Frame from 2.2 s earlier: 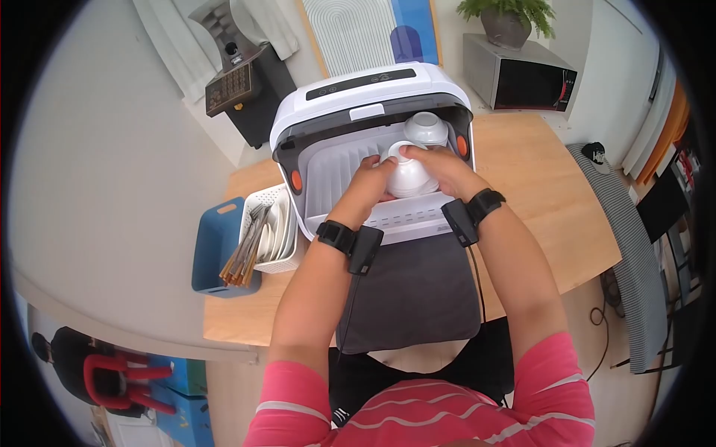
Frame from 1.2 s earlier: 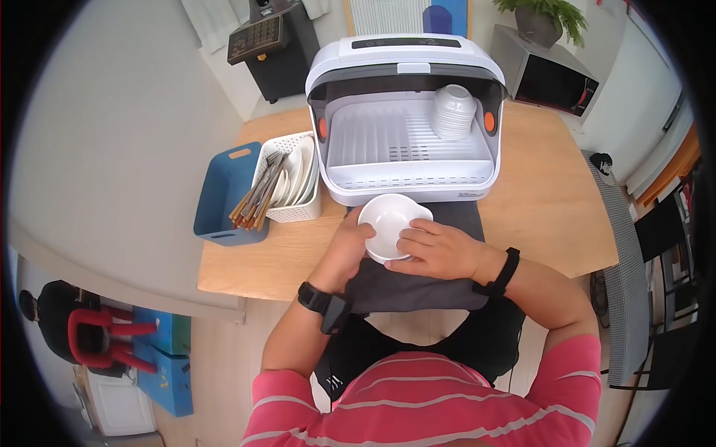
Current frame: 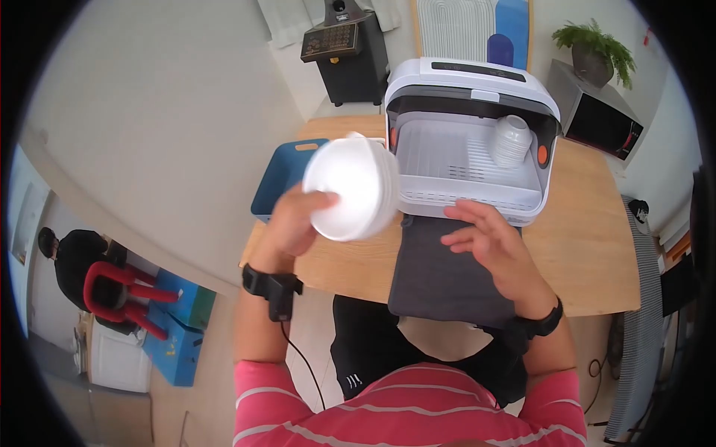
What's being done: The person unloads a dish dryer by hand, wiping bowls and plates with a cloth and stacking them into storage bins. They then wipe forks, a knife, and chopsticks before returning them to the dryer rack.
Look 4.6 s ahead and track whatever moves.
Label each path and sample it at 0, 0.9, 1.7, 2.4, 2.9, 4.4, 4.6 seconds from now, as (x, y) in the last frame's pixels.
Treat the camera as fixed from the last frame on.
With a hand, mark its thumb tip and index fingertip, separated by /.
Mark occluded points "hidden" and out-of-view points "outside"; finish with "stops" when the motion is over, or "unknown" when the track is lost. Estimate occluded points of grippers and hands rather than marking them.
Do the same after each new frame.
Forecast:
stack of round white bowls with tab handles: (350, 188) (295, 186) (299, 183) (296, 186) stops
left hand: (334, 196)/(350, 176) (281, 191)/(280, 194) (286, 188)/(284, 176) (282, 196)/(279, 201) (286, 188)/(280, 189) stops
right hand: (477, 239)/(458, 211) (526, 260)/(526, 258) stops

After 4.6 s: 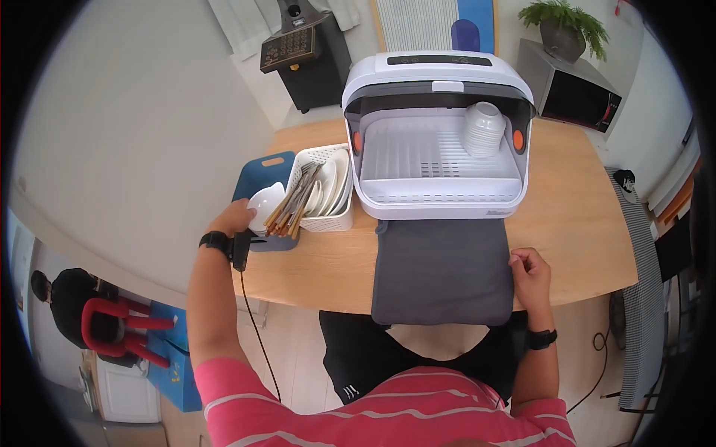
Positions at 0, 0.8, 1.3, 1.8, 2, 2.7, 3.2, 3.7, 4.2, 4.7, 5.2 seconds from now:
taller stack of small square white bowls: (483, 123) (483, 123) (475, 117) (474, 117) (476, 117) (475, 114) (454, 266) (379, 286) (245, 201) (261, 200) (260, 206)
left hand: (254, 211)/(250, 209) (356, 274)/(362, 270) (381, 279)/(382, 272) (381, 280)/(382, 274) (380, 280)/(380, 274) (381, 280)/(382, 274) (414, 281)/(407, 234) (362, 273)/(364, 250) (237, 188)/(240, 188) (256, 194)/(251, 204) (245, 193)/(239, 205)
right hand: (514, 256)/(512, 255) (499, 165)/(514, 143) (454, 129)/(490, 102) (458, 131)/(489, 105) (462, 131)/(487, 103) (465, 129)/(489, 97) (472, 272)/(455, 243) (466, 300)/(431, 277) (511, 256)/(511, 249) stops

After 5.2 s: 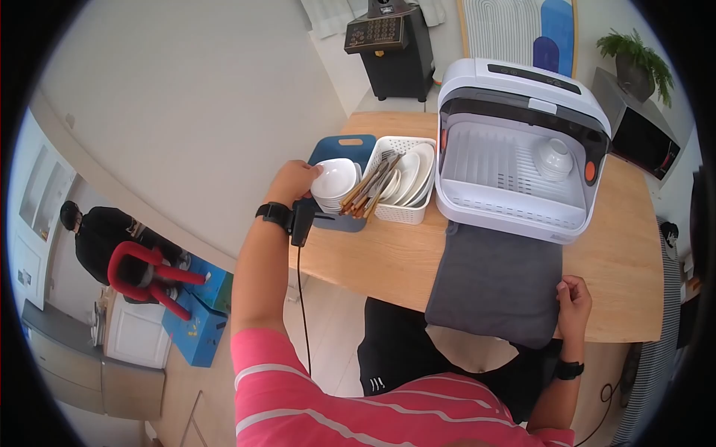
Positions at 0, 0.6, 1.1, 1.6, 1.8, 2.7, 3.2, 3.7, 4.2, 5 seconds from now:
shorter stack of small square white bowls: (553, 159) (553, 159) (553, 149) (550, 153) (547, 151) (539, 157) (537, 160) (538, 162) (539, 164) (479, 290)
left hand: (320, 167)/(311, 178) (334, 246)/(334, 242) (409, 264)/(409, 262) (415, 268)/(414, 263) (415, 267)/(415, 263) (416, 266)/(415, 263) (416, 268)/(415, 264) (416, 266)/(415, 263) (415, 266)/(414, 262) (442, 248)/(485, 273)
right hand: (562, 283)/(562, 279) (573, 236)/(584, 217) (535, 156)/(568, 139) (534, 167)/(557, 135) (533, 167)/(558, 135) (537, 137)/(551, 147) (528, 139)/(541, 151) (533, 139)/(541, 145) (532, 142)/(535, 143) (488, 323)/(459, 318)

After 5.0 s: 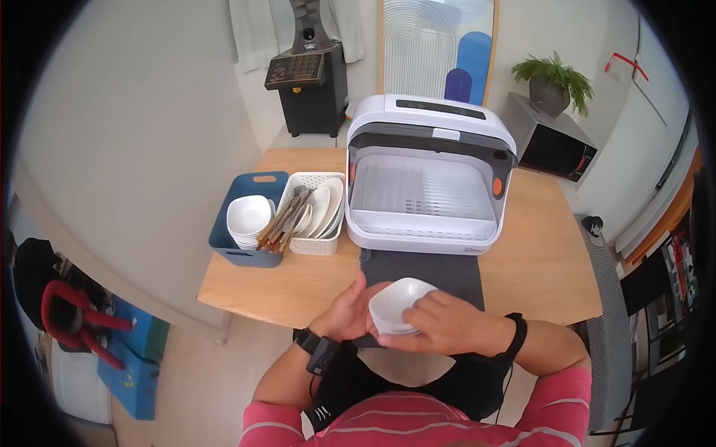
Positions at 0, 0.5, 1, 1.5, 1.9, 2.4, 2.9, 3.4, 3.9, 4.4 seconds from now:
shorter stack of small square white bowls: (399, 307) (395, 284) (407, 284) (370, 278) (230, 198) (244, 201) stops
left hand: (357, 272)/(403, 290) (384, 284)/(386, 264) (397, 277)/(385, 265) (358, 269)/(362, 254) (221, 198)/(230, 201) (235, 200)/(239, 208) (241, 199)/(235, 209) (247, 207)/(248, 202) (375, 297)/(374, 284) (373, 295)/(373, 282)
right hand: (413, 333)/(383, 331) (427, 300)/(420, 271) (416, 283)/(416, 265) (434, 275)/(426, 256) (485, 273)/(487, 267) (488, 275)/(488, 272) stops

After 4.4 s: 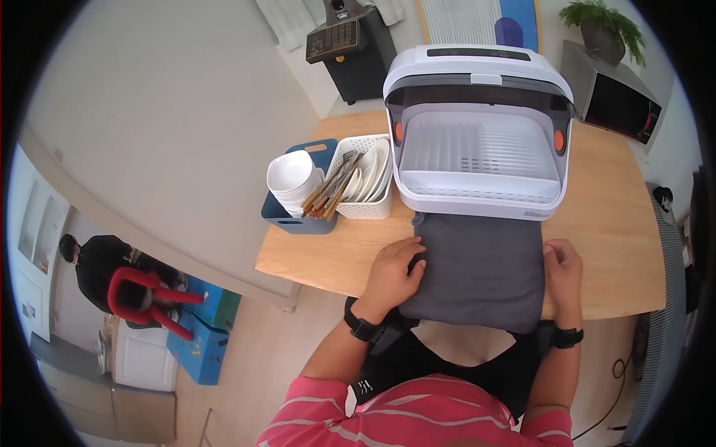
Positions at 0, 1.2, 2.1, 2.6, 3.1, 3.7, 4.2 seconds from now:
silver fork: hidden hidden (329, 130) (485, 241) (491, 256) (493, 255) (484, 250)
silver fork: hidden hidden (328, 133) (480, 245) (489, 261) (490, 260) (482, 254)
silver table knife with straight handle: hidden hidden (335, 136) (483, 253) (490, 269) (488, 269) (479, 266)
left hand: (421, 262)/(421, 248) (343, 179)/(339, 179) (305, 145)/(303, 147) (445, 258)/(455, 245) (458, 271)/(469, 257) (461, 262)/(464, 249) (344, 185)/(350, 180)
right hand: (548, 246)/(548, 245) (547, 252)/(547, 248) (548, 250)/(548, 248) (546, 251)/(546, 247) (543, 252)/(544, 246) (532, 267)/(537, 259) (535, 262)/(538, 257)

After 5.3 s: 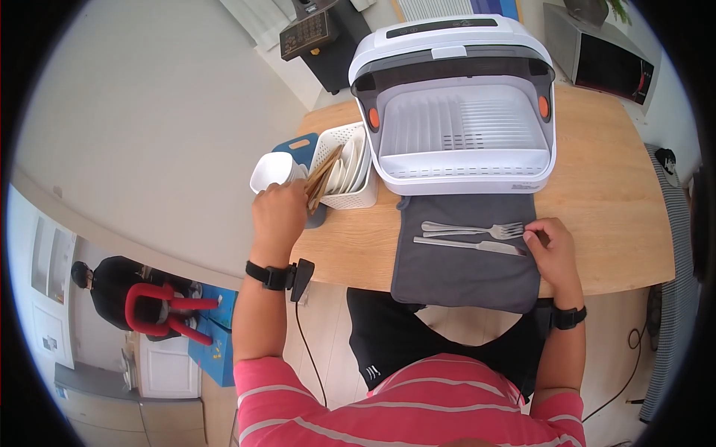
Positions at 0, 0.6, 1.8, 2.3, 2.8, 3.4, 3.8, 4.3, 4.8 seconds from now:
silver table knife with patterned handle: hidden hidden (472, 262) (470, 263) (452, 260) stops
dark grey cloth: (467, 251) (467, 251) (467, 251) (467, 251) (467, 251) (471, 252) (465, 250) (467, 219) (467, 217)
left hand: (301, 198)/(300, 189) (308, 205)/(315, 189) (406, 253)/(407, 249) (410, 259)/(408, 254) (411, 260)/(410, 256) (401, 310)/(404, 309) (396, 273)/(422, 286) (451, 244)/(444, 214) (453, 247)/(447, 214)
right hand: (527, 235)/(531, 230) (528, 235)/(531, 230) (529, 232)/(531, 229) (520, 233)/(525, 222) (511, 221)/(516, 206) (530, 310)/(536, 317) (523, 282)/(515, 292) (470, 249)/(480, 216) (464, 248)/(480, 210)

